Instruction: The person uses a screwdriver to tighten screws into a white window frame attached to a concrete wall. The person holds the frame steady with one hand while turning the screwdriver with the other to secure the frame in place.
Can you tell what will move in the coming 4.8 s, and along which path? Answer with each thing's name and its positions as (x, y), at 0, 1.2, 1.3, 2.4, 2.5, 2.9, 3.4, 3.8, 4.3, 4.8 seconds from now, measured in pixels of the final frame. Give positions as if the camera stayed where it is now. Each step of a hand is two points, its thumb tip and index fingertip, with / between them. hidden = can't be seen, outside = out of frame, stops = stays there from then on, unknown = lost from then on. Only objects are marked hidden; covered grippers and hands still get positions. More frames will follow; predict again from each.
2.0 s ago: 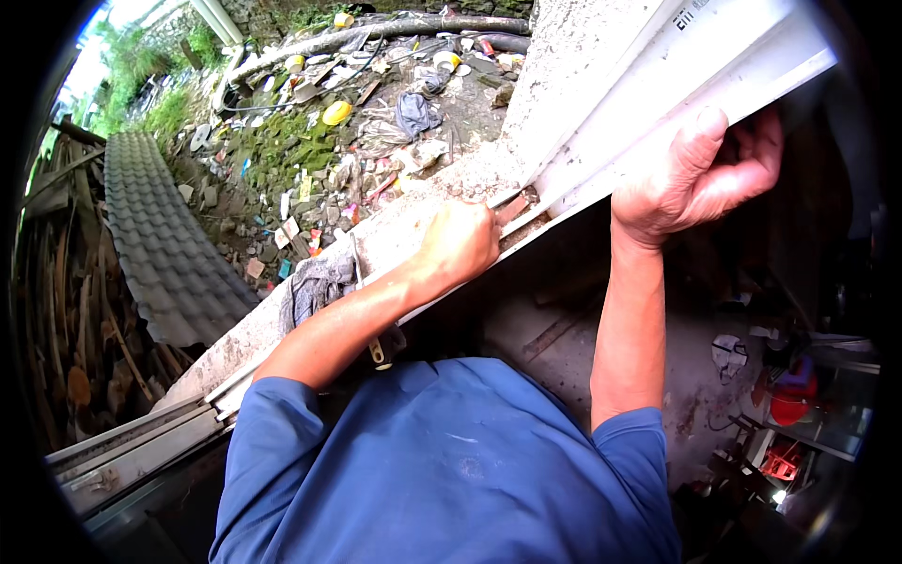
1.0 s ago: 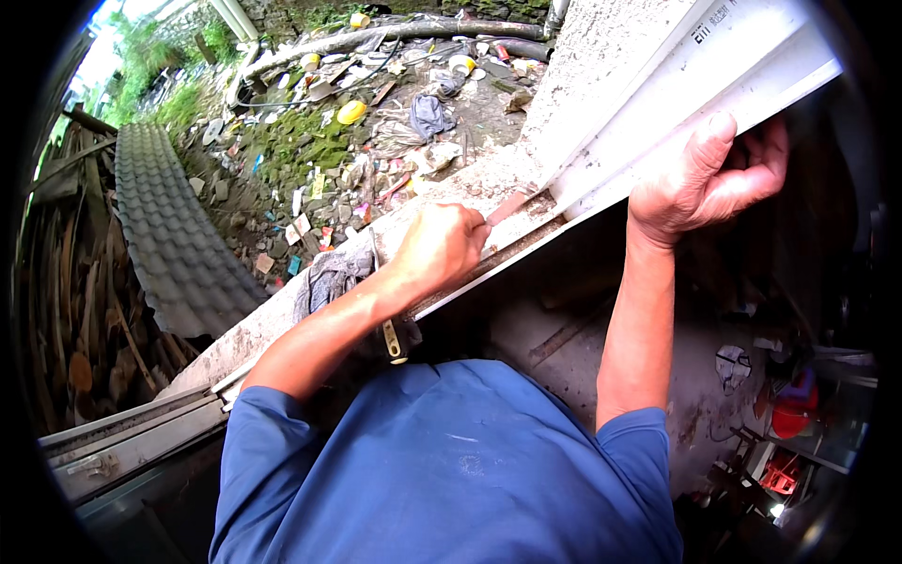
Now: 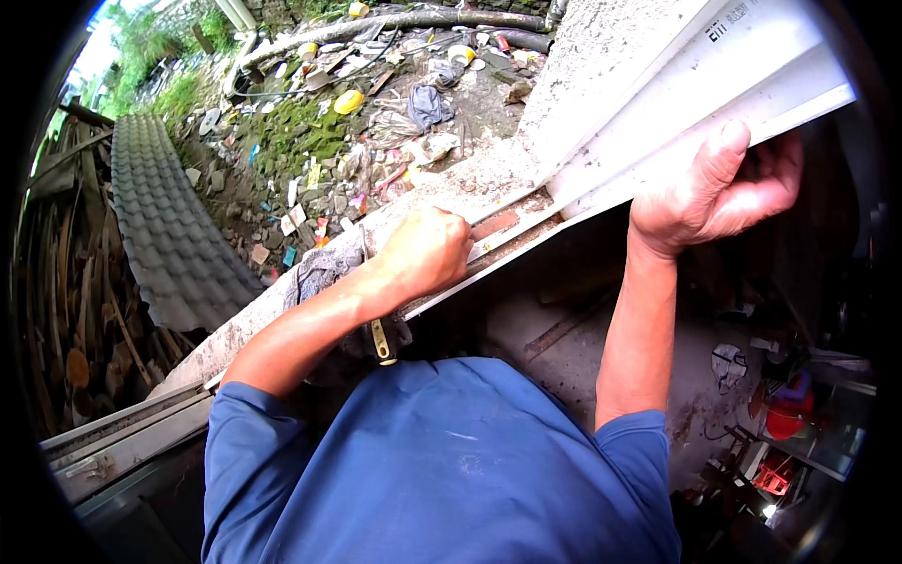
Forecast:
rusty flat metal scraper blade: (490, 226) (518, 210) (516, 210) (496, 222) (498, 219) (524, 208) (522, 210) (523, 205) (464, 196) (484, 213)
left hand: (464, 246)/(453, 247) (499, 230)/(489, 234) (497, 230)/(487, 234) (471, 240)/(463, 243) (473, 245)/(464, 249) (494, 240)/(526, 201) (495, 240)/(494, 234) (496, 234)/(492, 232) (438, 220)/(430, 225) (455, 234)/(445, 239)

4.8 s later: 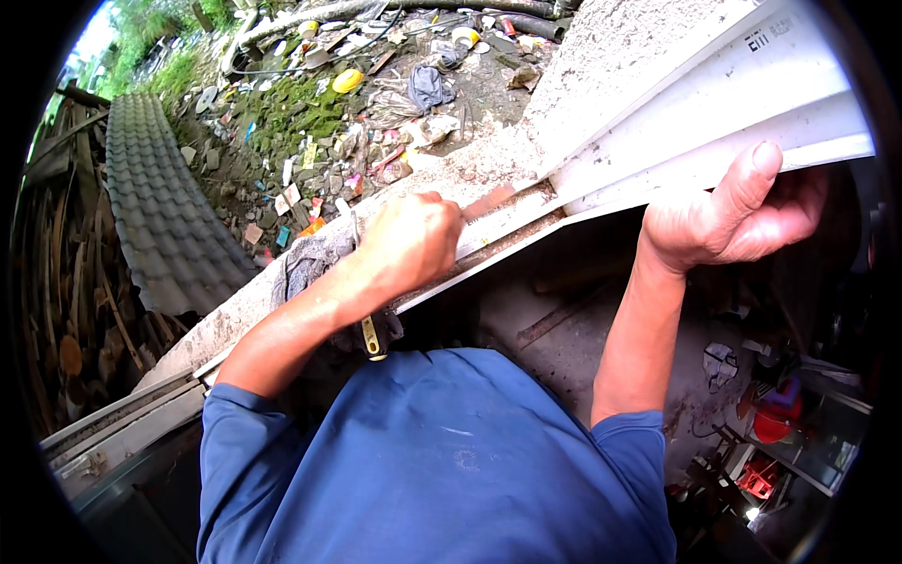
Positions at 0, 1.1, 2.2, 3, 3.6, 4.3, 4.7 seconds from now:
rusty flat metal scraper blade: (483, 204) (528, 205) (458, 169) (505, 215) (525, 201) (530, 200) (490, 191)
left hand: (452, 225)/(441, 230) (499, 231)/(493, 228) (430, 191)/(421, 200) (472, 237)/(463, 240) (496, 231)/(529, 191) (495, 231)/(495, 225) (460, 217)/(449, 223)

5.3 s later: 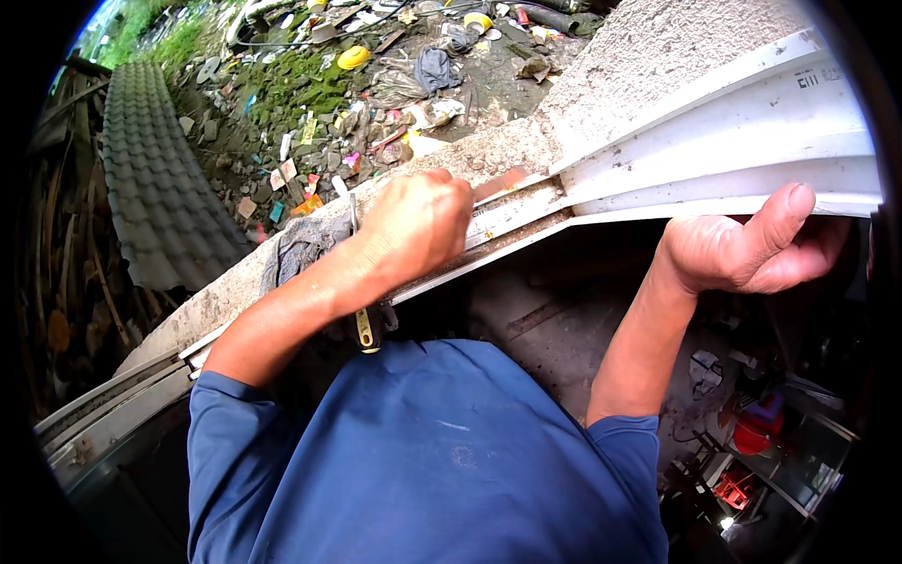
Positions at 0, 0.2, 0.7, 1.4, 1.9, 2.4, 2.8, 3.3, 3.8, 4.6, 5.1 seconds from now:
rusty flat metal scraper blade: (495, 186) (516, 204) (538, 200) (540, 196) (504, 180) (440, 144) (519, 201) (536, 194) (533, 204) (542, 194) (536, 185)
left hand: (458, 205)/(447, 211) (478, 227)/(474, 224) (506, 223)/(540, 193) (507, 218)/(502, 219) (473, 197)/(466, 199) (411, 164)/(398, 174) (483, 227)/(506, 204) (499, 231)/(513, 195) (493, 236)/(490, 221) (518, 229)/(514, 212) (507, 215)/(507, 198)

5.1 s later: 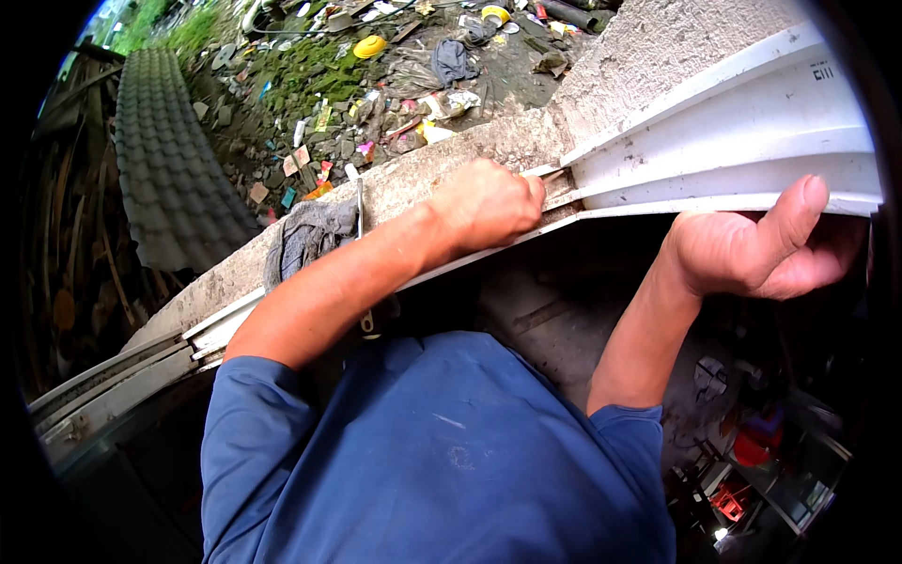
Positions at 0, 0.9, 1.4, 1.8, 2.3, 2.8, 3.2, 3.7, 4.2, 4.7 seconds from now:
left hand: (519, 207)/(520, 189) (522, 219)/(526, 196) (509, 193)/(511, 178) (524, 208)/(525, 194) (505, 194)/(517, 175) (515, 192)/(515, 176) (503, 191)/(526, 172) (509, 189)/(518, 169) (516, 196)/(521, 177) (492, 191)/(492, 182)
right hand: (825, 183)/(859, 189) (822, 181)/(859, 192) (815, 167)/(858, 192) (815, 168)/(858, 193) (817, 168)/(857, 190) (805, 161)/(853, 189) (808, 169)/(856, 196) (800, 160)/(853, 190) stops

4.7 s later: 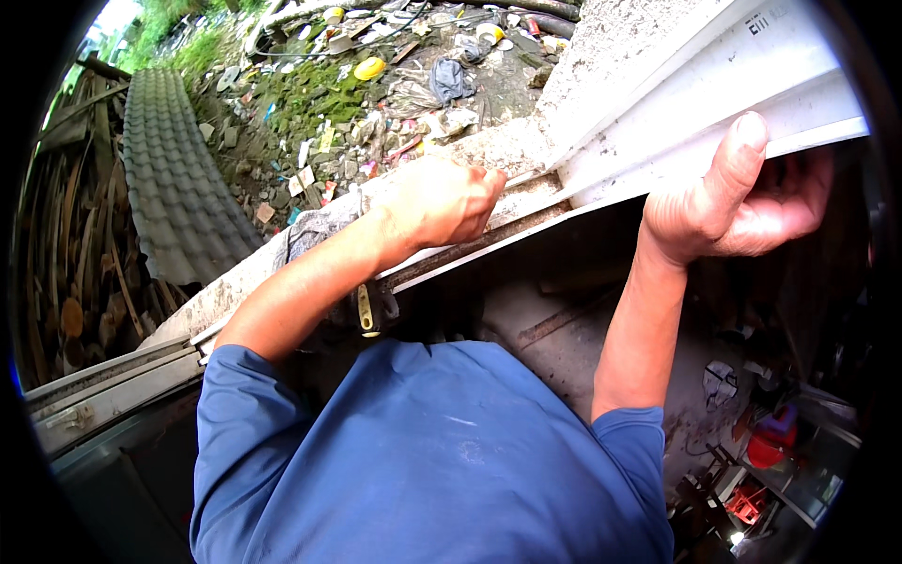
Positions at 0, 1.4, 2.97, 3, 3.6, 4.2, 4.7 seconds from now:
rusty flat metal scraper blade: (520, 179) (546, 186) (548, 189) (546, 187) (532, 198) (544, 192) (550, 189)
left hand: (482, 197)/(481, 189) (533, 210)/(531, 187) (520, 211)/(530, 190) (517, 210)/(526, 190) (502, 204)/(497, 208) (529, 198)/(517, 209) (537, 185)/(523, 195)
right hand: (747, 118)/(819, 140) (757, 115)/(824, 139) (759, 121)/(826, 141) (759, 122)/(826, 141) (776, 141)/(818, 135) (777, 140)/(819, 134) (776, 133)/(822, 132)

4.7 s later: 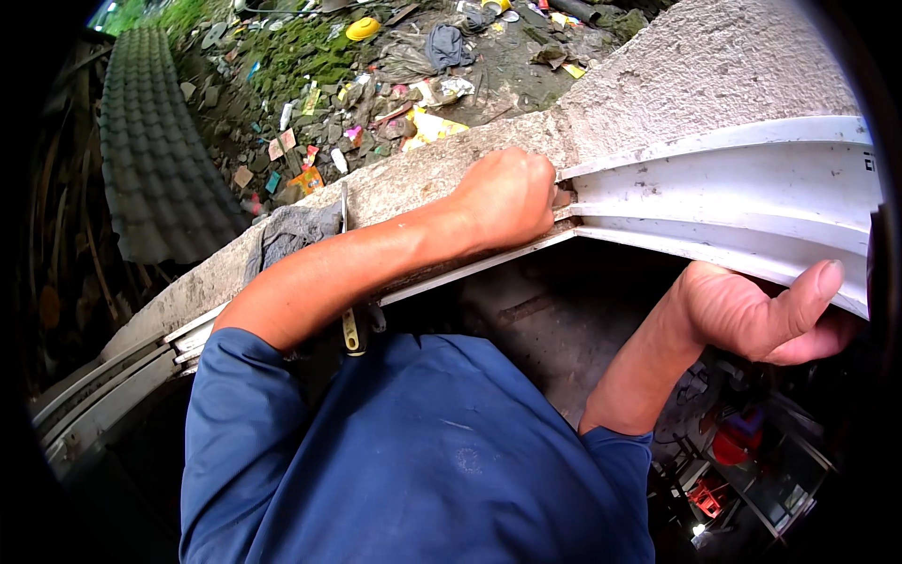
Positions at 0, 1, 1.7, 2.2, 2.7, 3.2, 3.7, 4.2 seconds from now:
rusty flat metal scraper blade: (561, 197) (562, 193) (556, 199) (558, 198) (557, 198) (562, 193) (527, 179) (480, 157)
left hand: (547, 192)/(529, 200) (550, 177)/(533, 185) (535, 198)/(519, 203) (540, 193)/(521, 203) (542, 188)/(524, 196) (549, 182)/(524, 201) (512, 164)/(484, 196) (454, 144)/(439, 155)

